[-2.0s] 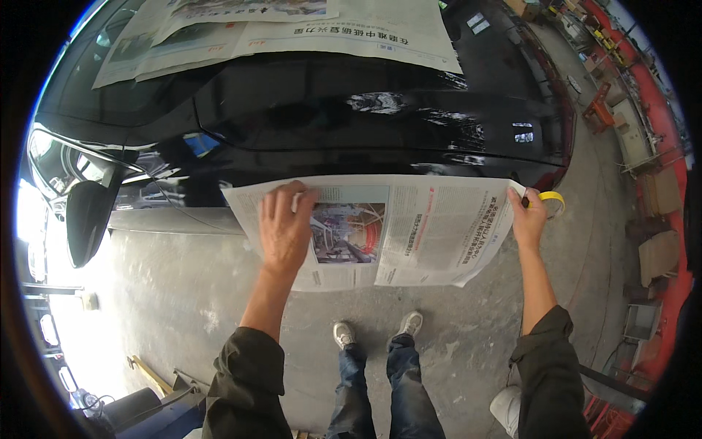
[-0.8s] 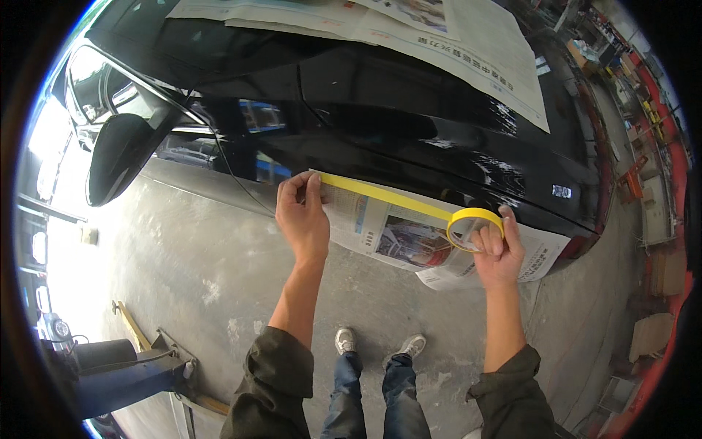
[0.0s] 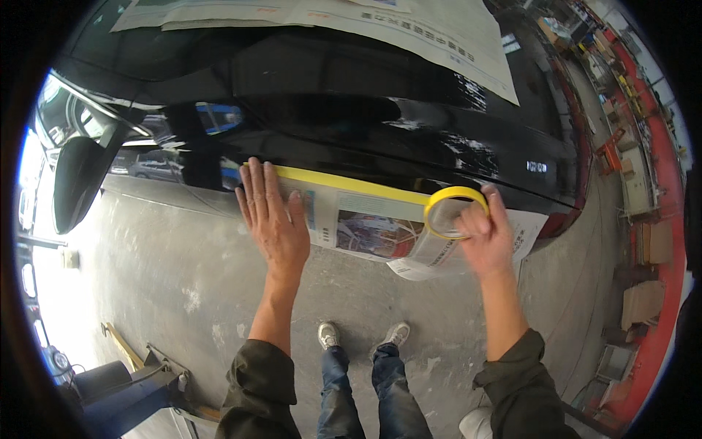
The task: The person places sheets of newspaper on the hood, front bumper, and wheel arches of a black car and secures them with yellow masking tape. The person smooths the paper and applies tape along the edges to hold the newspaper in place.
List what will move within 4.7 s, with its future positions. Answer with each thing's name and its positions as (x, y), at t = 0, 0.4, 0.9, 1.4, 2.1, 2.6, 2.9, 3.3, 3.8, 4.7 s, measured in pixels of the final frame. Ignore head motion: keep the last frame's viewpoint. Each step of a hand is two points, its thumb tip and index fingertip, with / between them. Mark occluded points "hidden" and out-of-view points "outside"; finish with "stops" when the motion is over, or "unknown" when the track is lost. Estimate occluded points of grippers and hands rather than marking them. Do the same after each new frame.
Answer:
newspaper sheet with purple and red photo: (384, 230) (388, 230) (416, 225) (436, 225) (467, 240) (483, 336) (472, 328) (443, 331) (440, 322) (425, 302)
roll of yellow masking tape: (455, 213) (495, 220) (564, 218) (544, 215) (537, 262) (536, 355) (523, 352) (492, 321) (458, 307) (482, 274)
left hand: (292, 191)/(269, 162) (357, 219)/(349, 180) (423, 259)/(437, 220) (504, 265)/(521, 231) (406, 246)/(431, 213) (462, 386)/(470, 379) (476, 386)/(480, 377) (444, 376)/(447, 371) (425, 338)/(427, 333) (381, 292)/(381, 289)
right hand: (497, 197)/(485, 190) (522, 201)/(521, 201) (558, 229)/(560, 214) (542, 214)/(546, 219) (529, 281)/(534, 276) (533, 372)/(536, 369) (527, 351)/(528, 350) (499, 330)/(498, 318) (461, 330)/(458, 324) (469, 290)/(470, 286)

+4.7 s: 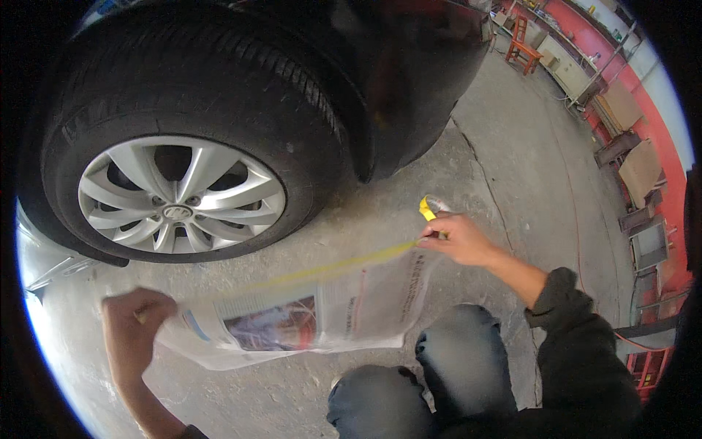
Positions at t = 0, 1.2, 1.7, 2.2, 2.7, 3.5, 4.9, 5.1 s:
newspaper sheet with purple and red photo: (307, 309) (290, 265) (248, 255) (234, 264) (246, 271) (254, 281) (271, 280) (294, 185)
roll of yellow masking tape: (434, 211) (458, 216) stops
left hand: (171, 311)/(168, 304) (219, 144)/(221, 130) (264, 127)/(258, 114) (265, 123)/(272, 91) (281, 114)/(276, 79) (239, 87)/(239, 56) (232, 70)/(237, 39) (220, 63)/(226, 33)
right hand: (420, 247)/(420, 239) (373, 221)/(370, 215) (318, 210)/(320, 203) (316, 196)/(317, 189) (320, 203)/(321, 197) (319, 207)/(318, 202) (309, 200)/(309, 196) unknown

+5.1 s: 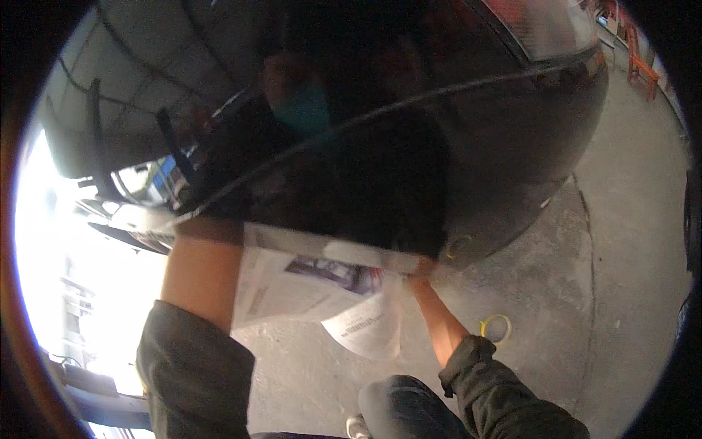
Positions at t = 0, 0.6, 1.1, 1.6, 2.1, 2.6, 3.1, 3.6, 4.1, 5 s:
newspaper sheet with purple and red photo: (324, 285) (284, 251) (284, 251) (284, 251) (284, 251) (284, 251) (284, 251) (284, 251) (284, 251) (306, 218)
roll of yellow masking tape: (496, 329) (476, 343) (281, 423) (378, 382) (391, 382) (383, 378) (385, 378) (361, 379) (324, 377) (395, 379)
short strip of yellow tape: hidden hidden hidden (302, 347) (198, 253) (176, 277) (193, 249) stops
short strip of yellow tape: hidden hidden hidden hidden hidden hidden hidden hidden (412, 335) (321, 279)
left hand: (267, 145)/(268, 110) (225, 327)/(217, 317) (393, 359)/(392, 345) (314, 346)/(301, 345) (206, 237)/(208, 243) (188, 261)/(190, 259) (207, 232)/(203, 238) (268, 278)/(277, 278) (393, 343)/(390, 341) (321, 283)/(314, 288)

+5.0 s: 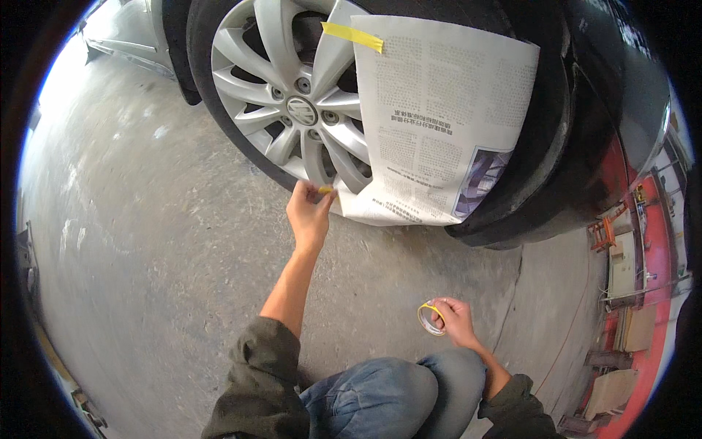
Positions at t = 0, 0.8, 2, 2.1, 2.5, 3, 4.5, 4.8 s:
newspaper sheet with purple and red photo: (433, 126) (447, 179) stops
roll of yellow masking tape: (432, 318) (415, 318) (416, 314) (419, 314) (417, 325) (424, 322) hidden hidden
short strip of yellow tape: (324, 190) (318, 166) hidden hidden hidden hidden hidden hidden
left hand: (333, 193)/(321, 194) (328, 224)/(324, 223) (483, 246)/(516, 231) (480, 246)/(508, 228) (476, 245)/(508, 224) (414, 251)/(441, 221) unknown
right hand: (436, 302)/(427, 306) (422, 309)/(412, 306) (420, 318)/(416, 303) (423, 318)/(420, 303) (423, 321)/(423, 307) (432, 317)/(432, 303) unknown

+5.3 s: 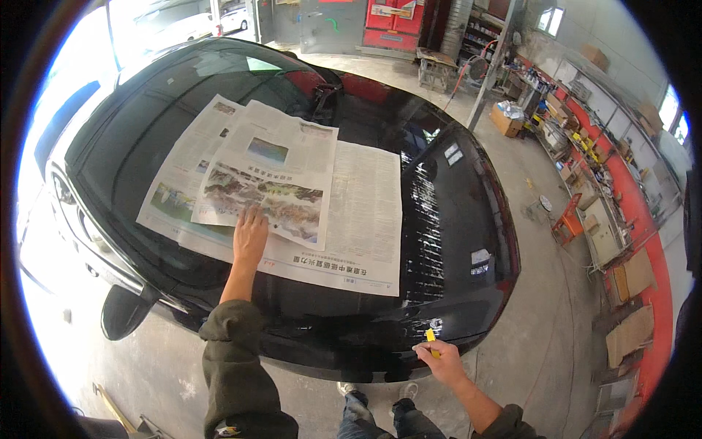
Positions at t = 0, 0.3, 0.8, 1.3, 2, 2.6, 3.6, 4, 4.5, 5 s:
roll of yellow masking tape: (432, 341) (454, 301) (459, 396) (488, 372) (402, 340) (408, 335) (479, 328) (488, 316) (480, 318) (485, 351)
newspaper sheet with landscape painting: (269, 173) (322, 232) (412, 403) (382, 431) (382, 358) (382, 355) (395, 353) (392, 350) (392, 350) (421, 356)
left hand: (262, 231)/(265, 217) (294, 292)/(306, 278) outside (281, 422)/(281, 422) (308, 345)/(302, 343) (345, 333)/(342, 336) (330, 341)/(319, 323) (432, 365)/(436, 341) (454, 355)/(457, 334) (352, 350)/(360, 334)
right hand: (417, 350)/(415, 347) (425, 329)/(426, 303) (452, 421)/(449, 417) (467, 404)/(470, 397) (410, 327)/(404, 319) (419, 321)/(412, 322) (485, 316)/(480, 319) (480, 319)/(481, 319) (472, 321)/(476, 321) (478, 364)/(480, 361)

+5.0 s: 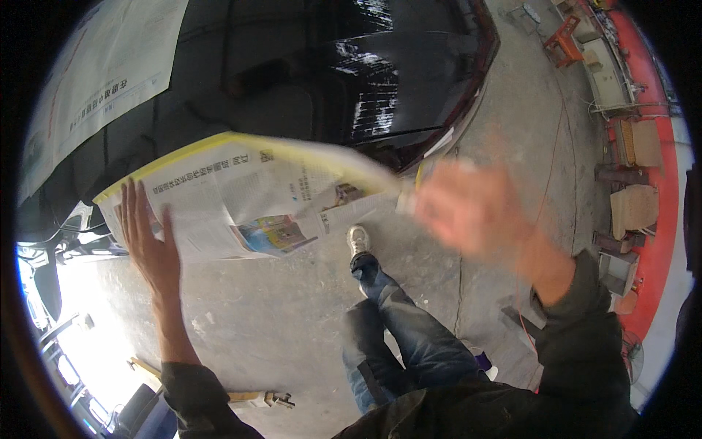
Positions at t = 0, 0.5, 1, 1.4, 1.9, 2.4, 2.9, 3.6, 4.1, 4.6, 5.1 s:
roll of yellow masking tape: (430, 176) (474, 338) (532, 292) (490, 300) (444, 200) (470, 159) (482, 150) (484, 153) (482, 153) (479, 148) (481, 146)
newspaper sheet with landscape painting: (247, 200) (326, 328) (452, 270) (558, 169) (463, 212) (366, 194) (360, 171) (356, 157) (358, 156) (366, 165) (373, 171)
left hand: (167, 212)/(149, 184) (385, 397)/(392, 384) (466, 302)/(464, 289) (574, 136)/(559, 125) (294, 281)/(251, 257) (301, 256)/(298, 243) (302, 230)/(285, 222) (303, 217)/(287, 211) (303, 213)/(285, 206) (273, 222)/(265, 209) (319, 222)/(313, 222)
right hand: (413, 212)/(421, 202) (460, 361)/(457, 358) (536, 284)/(528, 276) (509, 288)/(464, 288) (506, 173)/(458, 158) (486, 146)/(483, 147) (492, 143)/(489, 141) (494, 145)/(492, 144) (492, 145)/(490, 144) (485, 137)/(484, 138) (485, 138)/(485, 136)

